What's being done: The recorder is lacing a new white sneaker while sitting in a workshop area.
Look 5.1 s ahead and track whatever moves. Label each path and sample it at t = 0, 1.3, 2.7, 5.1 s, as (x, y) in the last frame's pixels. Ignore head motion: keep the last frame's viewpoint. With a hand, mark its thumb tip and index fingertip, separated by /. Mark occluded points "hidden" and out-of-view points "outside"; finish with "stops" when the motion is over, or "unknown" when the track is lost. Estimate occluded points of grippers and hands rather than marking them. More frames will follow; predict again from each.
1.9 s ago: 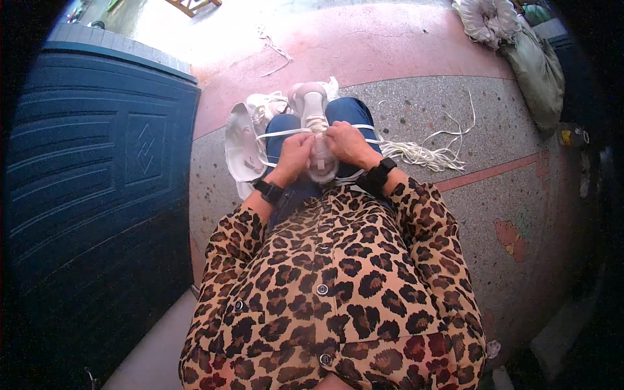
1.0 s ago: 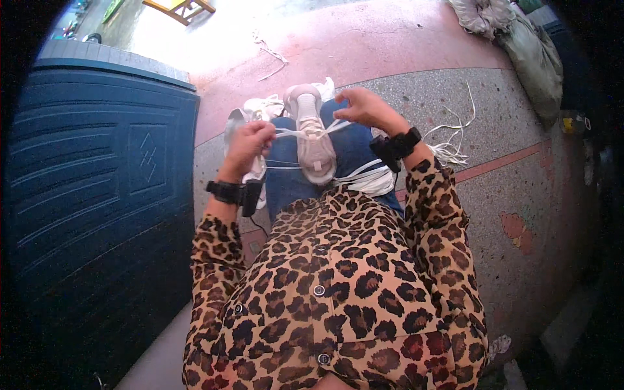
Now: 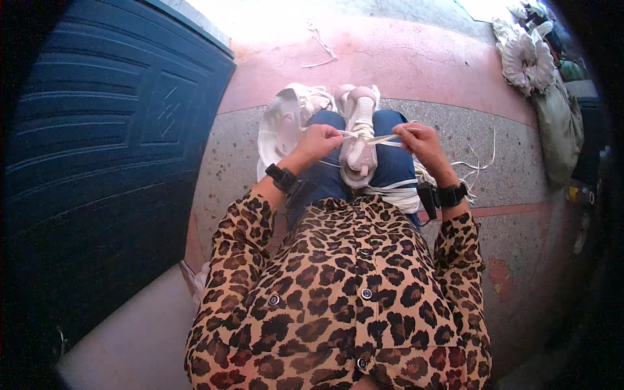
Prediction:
flat white shoelace: (361, 136) (355, 127) (351, 125) (353, 138)
left hand: (341, 140)/(340, 142) (367, 143)/(369, 138) (363, 140)/(357, 138) (350, 169)/(348, 166)
right hand: (396, 129)/(391, 134) (362, 131)/(358, 131) (349, 115)/(348, 116) (368, 169)/(374, 156)

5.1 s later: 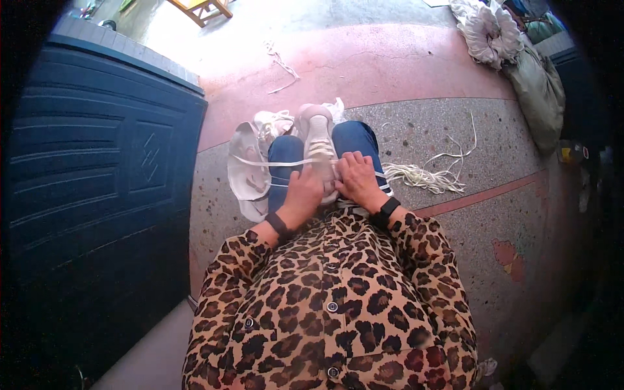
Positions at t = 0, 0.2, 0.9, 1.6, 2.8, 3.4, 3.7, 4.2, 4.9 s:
left hand: (321, 186)/(319, 184) (313, 179)/(312, 178) (313, 160)/(311, 157) (328, 156)/(327, 153) (324, 151)/(321, 148) (300, 156)/(297, 154) (300, 161)/(297, 160) (273, 161)/(277, 152) (257, 129)/(264, 127)
right hand: (339, 183)/(342, 168) (339, 180)/(339, 163) (327, 160)/(321, 153) (336, 154)/(338, 145) (329, 151)/(329, 145) (326, 157)/(327, 151) (330, 157)/(330, 150) (344, 156)/(342, 151) (379, 116)/(372, 113)

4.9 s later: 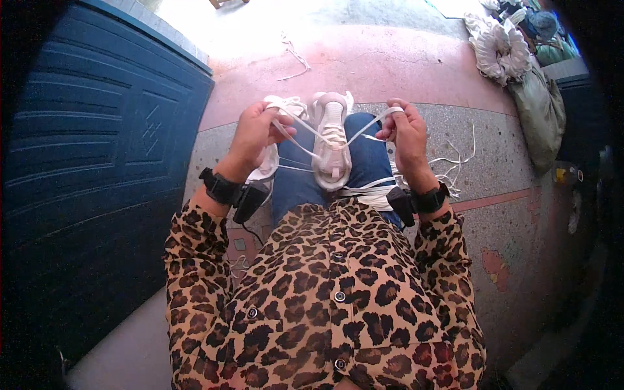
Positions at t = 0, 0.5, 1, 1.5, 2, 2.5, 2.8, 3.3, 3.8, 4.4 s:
left hand: (273, 110)/(279, 109) (320, 157)/(325, 149) (324, 161)/(326, 156) (308, 162)/(308, 164) (311, 148)/(308, 151) (318, 155)/(317, 153) (319, 156)/(317, 152) (307, 146)/(311, 142) (309, 141)/(311, 138) (315, 144)/(310, 146)
right hand: (394, 113)/(387, 109) (366, 153)/(368, 147) (359, 155)/(360, 156) (354, 156)/(358, 157) (351, 152)/(356, 149) (349, 152)/(355, 153) (347, 157)/(353, 156) (350, 155)/(349, 150) (374, 125)/(369, 121) (331, 156)/(333, 160)

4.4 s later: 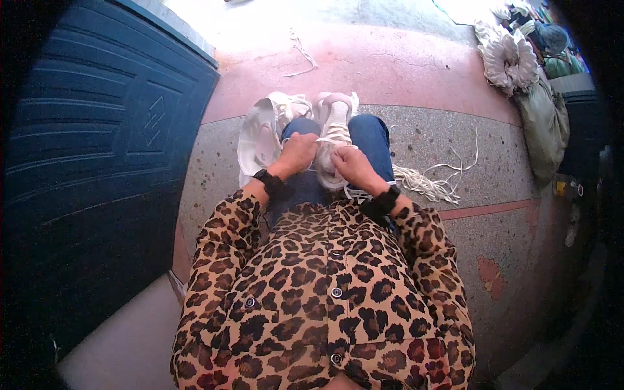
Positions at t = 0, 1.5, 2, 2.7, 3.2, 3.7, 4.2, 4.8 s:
flat white shoelace: (334, 137) (353, 143) (335, 140) (333, 141) (332, 141) (330, 146) (330, 139) (331, 140)
left hand: (317, 143)/(313, 145) (346, 137)/(348, 132) (261, 74)/(268, 77) (311, 158)/(309, 158) (309, 153)/(308, 154) (316, 158)/(312, 154) (321, 164)/(320, 159) (320, 160)/(319, 153)
right hand: (333, 156)/(335, 160) (473, 139)/(463, 151) (453, 105)/(443, 106) (358, 156)/(360, 157) (352, 160)/(352, 158) (348, 162)/(352, 159) (337, 165)/(337, 161) (338, 155)/(335, 147)

